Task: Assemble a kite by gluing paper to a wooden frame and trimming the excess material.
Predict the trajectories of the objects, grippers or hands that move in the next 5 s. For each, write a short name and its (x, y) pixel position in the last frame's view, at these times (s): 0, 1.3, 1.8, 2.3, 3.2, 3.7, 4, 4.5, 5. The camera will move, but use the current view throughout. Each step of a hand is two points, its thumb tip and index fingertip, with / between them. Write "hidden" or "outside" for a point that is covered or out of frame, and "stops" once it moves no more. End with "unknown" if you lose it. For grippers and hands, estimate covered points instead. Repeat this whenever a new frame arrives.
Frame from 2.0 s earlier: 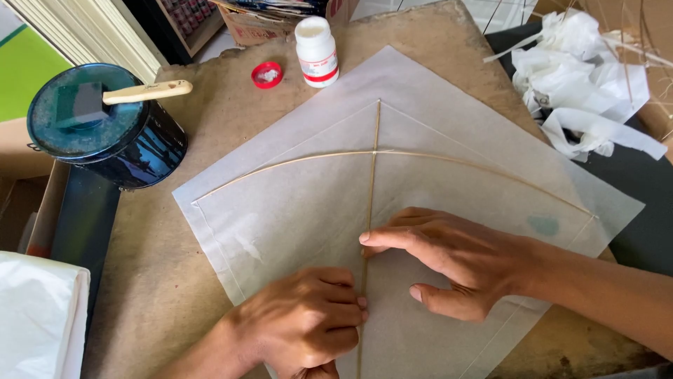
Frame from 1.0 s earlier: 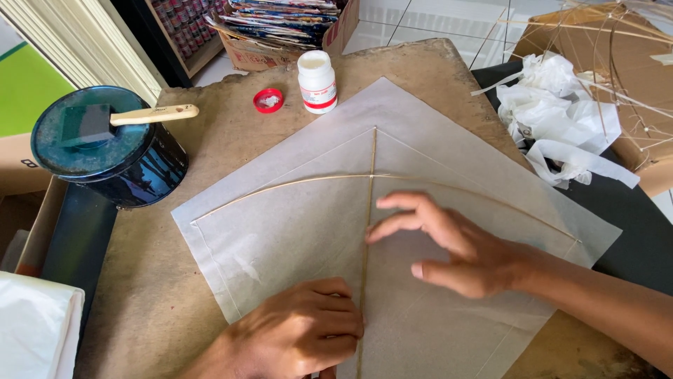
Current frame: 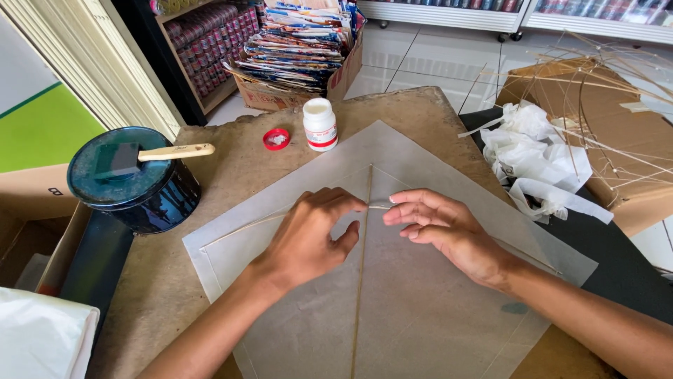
crumpled white paper strip: (551, 201) (551, 201) (551, 201) (551, 201) (517, 200) (498, 200) (498, 201) (499, 207) (503, 213)
left hand: (353, 223)/(368, 211) (366, 244)/(374, 205) (361, 226)/(365, 203) (357, 221)/(362, 208) (417, 205)/(425, 205) (474, 170)/(484, 169) (477, 171)/(486, 169) (479, 176)/(486, 172) (477, 180)/(486, 173)
right hand: (415, 240)/(391, 199) (415, 244)/(396, 198) (413, 226)/(406, 205) (409, 230)/(410, 213) (495, 199)/(488, 188) (501, 200)/(509, 171) (494, 182)/(508, 171) (500, 189)/(500, 181) (504, 203)/(502, 189)

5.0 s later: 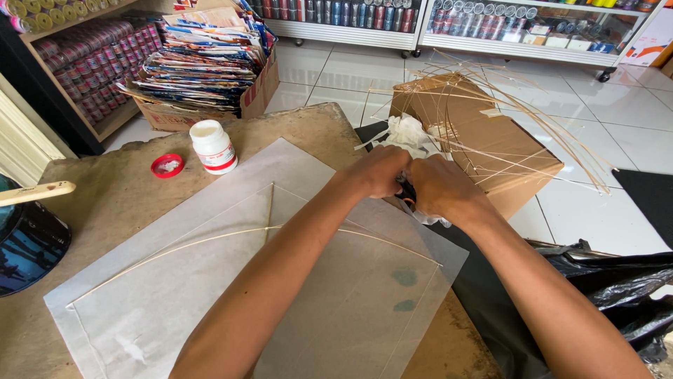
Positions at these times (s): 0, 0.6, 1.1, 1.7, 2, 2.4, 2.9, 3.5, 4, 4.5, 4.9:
black-handled scissors: (405, 189) (410, 190) (411, 189) (415, 187) (413, 178) (395, 164) (388, 161) (385, 162) (399, 163) (432, 152) (427, 141)
crumpled white paper strip: (427, 216) (441, 215) (450, 221) (448, 224) (456, 222) (450, 213) (443, 200) (474, 200) stops
left hand: (402, 188)/(409, 180) (408, 193)/(415, 182) (405, 194)/(412, 184) (408, 185)/(415, 183) (408, 181)/(415, 177) (390, 169)/(398, 165) (383, 167)/(392, 161) (381, 165)/(388, 161) (392, 169)/(401, 161) (385, 119)/(392, 108) (354, 178)/(360, 181)
right hand: (426, 207)/(423, 195) (439, 221)/(421, 192) (437, 228)/(424, 202) (431, 229)/(433, 209) (441, 229)/(447, 203) (447, 205)/(436, 196) (446, 194)/(430, 172) (439, 187)/(429, 167) (418, 180)/(418, 161) (434, 171)/(440, 145) (424, 169)/(439, 148)

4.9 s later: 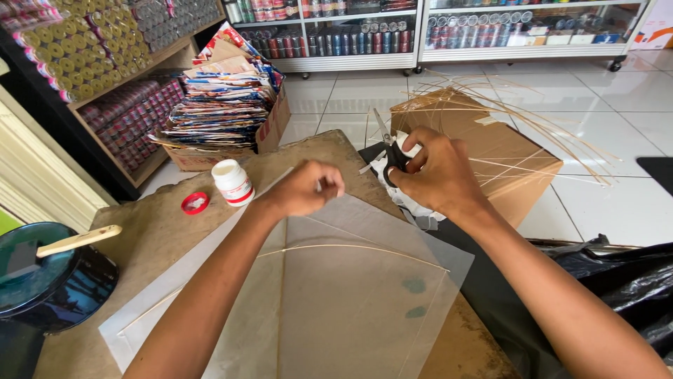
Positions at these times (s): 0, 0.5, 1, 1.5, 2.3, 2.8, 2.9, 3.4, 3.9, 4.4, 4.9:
translucent paper kite with bamboo frame: (281, 324) (281, 324) (281, 324) (281, 324) (285, 334) (301, 339) (300, 341) (317, 355) (323, 357) (287, 358) (309, 350)
black-handled scissors: (392, 151) (359, 195) (346, 218) (343, 223) (339, 230) (341, 228) (341, 230) (340, 244) (296, 247) (319, 212) (361, 184)
left hand: (335, 191)/(341, 194) (299, 211)/(303, 212) (295, 210)/(302, 211) (296, 211)/(302, 211) (287, 218)/(295, 217) (279, 240)/(285, 234) (280, 241)/(285, 234) (281, 257)/(277, 254) (251, 291)/(237, 295) (298, 261)/(286, 260) (314, 247)/(308, 253)
right hand: (392, 176)/(404, 156) (367, 220)/(370, 197) (362, 239)/(355, 218) (361, 244)/(353, 225) (360, 244)/(348, 228) (357, 242)/(346, 228) (357, 243)/(347, 230) (358, 254)/(347, 242) (315, 253)/(302, 243) (329, 227)/(319, 209) (374, 205)/(367, 185)

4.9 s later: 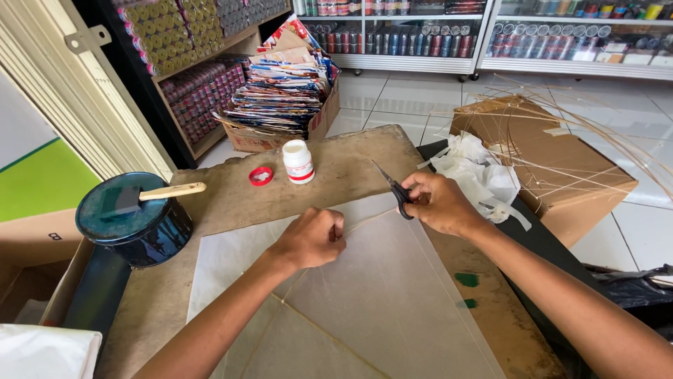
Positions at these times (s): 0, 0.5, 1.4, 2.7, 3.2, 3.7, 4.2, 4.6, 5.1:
translucent paper kite with bamboo frame: (331, 337) (328, 318) (327, 311) (327, 293) (326, 297) (328, 298) (327, 287) (327, 287) (326, 293)
black-handled scissors: (396, 188) (403, 182) (399, 187) (401, 192) (399, 194) (399, 191) (399, 190) (398, 196) (384, 210)
left hand: (343, 242)/(336, 247) (313, 227)/(309, 229) (302, 225)/(304, 226) (299, 214)/(300, 211) (299, 216)/(303, 212) (298, 216)/(305, 208) (348, 230)/(349, 222) (432, 321)/(433, 313) (437, 328)/(433, 331)
right hand: (407, 211)/(403, 190) (412, 208)/(409, 186) (409, 210)/(406, 190) (404, 214)/(404, 198) (406, 215)/(403, 200) (408, 213)/(403, 198) (405, 211)/(403, 197) (396, 215)/(402, 204) (395, 229)/(391, 219)

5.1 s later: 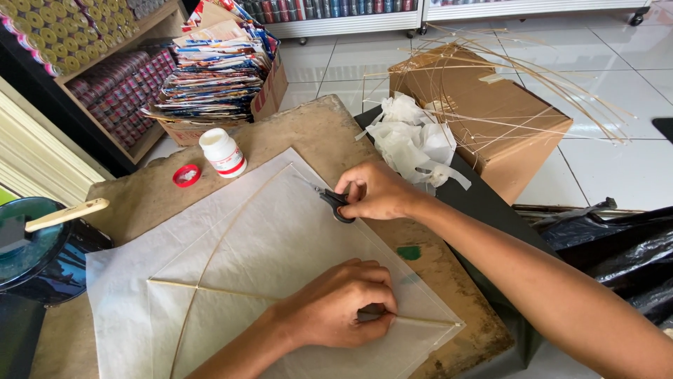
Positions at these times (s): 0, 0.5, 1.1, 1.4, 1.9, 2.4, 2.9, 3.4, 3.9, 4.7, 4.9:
black-handled scissors: (327, 196) (317, 207) (318, 193) (324, 186) (328, 179) (330, 180) (329, 181) (330, 181) (332, 180) stops
left hand: (391, 316)/(387, 321) (393, 312)/(392, 315) (350, 311)/(352, 258) (330, 279)/(315, 226) (327, 285)/(319, 204) (322, 288)/(322, 206) (324, 287)/(324, 207) (324, 287)/(324, 206) (327, 287)/(323, 207) (329, 287)/(323, 208) (333, 287)/(324, 209)
right hand: (342, 215)/(336, 204) (334, 224)/(322, 206) (332, 212)/(325, 193) (337, 209)/(332, 188) (338, 202)/(336, 181) (339, 199)/(337, 183) (339, 200)/(336, 188) (340, 200)/(336, 190) (340, 201)/(336, 183) (337, 196)/(336, 183) (343, 197)/(338, 178)

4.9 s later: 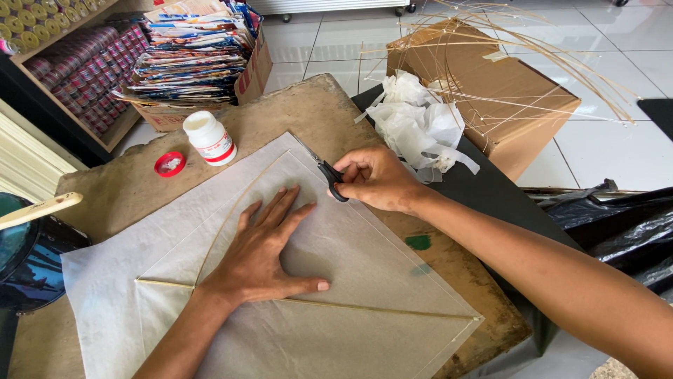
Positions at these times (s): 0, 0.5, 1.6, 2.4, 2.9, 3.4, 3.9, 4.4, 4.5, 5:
left hand: (327, 290)/(315, 207) (323, 280)/(314, 207) (317, 278)/(315, 206) (317, 280)/(314, 207) (317, 278)/(314, 207) (318, 276)/(314, 206) (319, 276)/(311, 208) (312, 259)/(308, 210) (308, 259)/(305, 209) (254, 220)/(256, 221)
right hand: (336, 193)/(330, 172) (336, 194)/(329, 172) (334, 194)/(329, 174) (335, 195)/(329, 174) (336, 194)/(330, 174) (335, 195)/(330, 172) (336, 196)/(330, 173) (333, 196)/(328, 172) (337, 194)/(333, 170) (344, 187)/(343, 165)

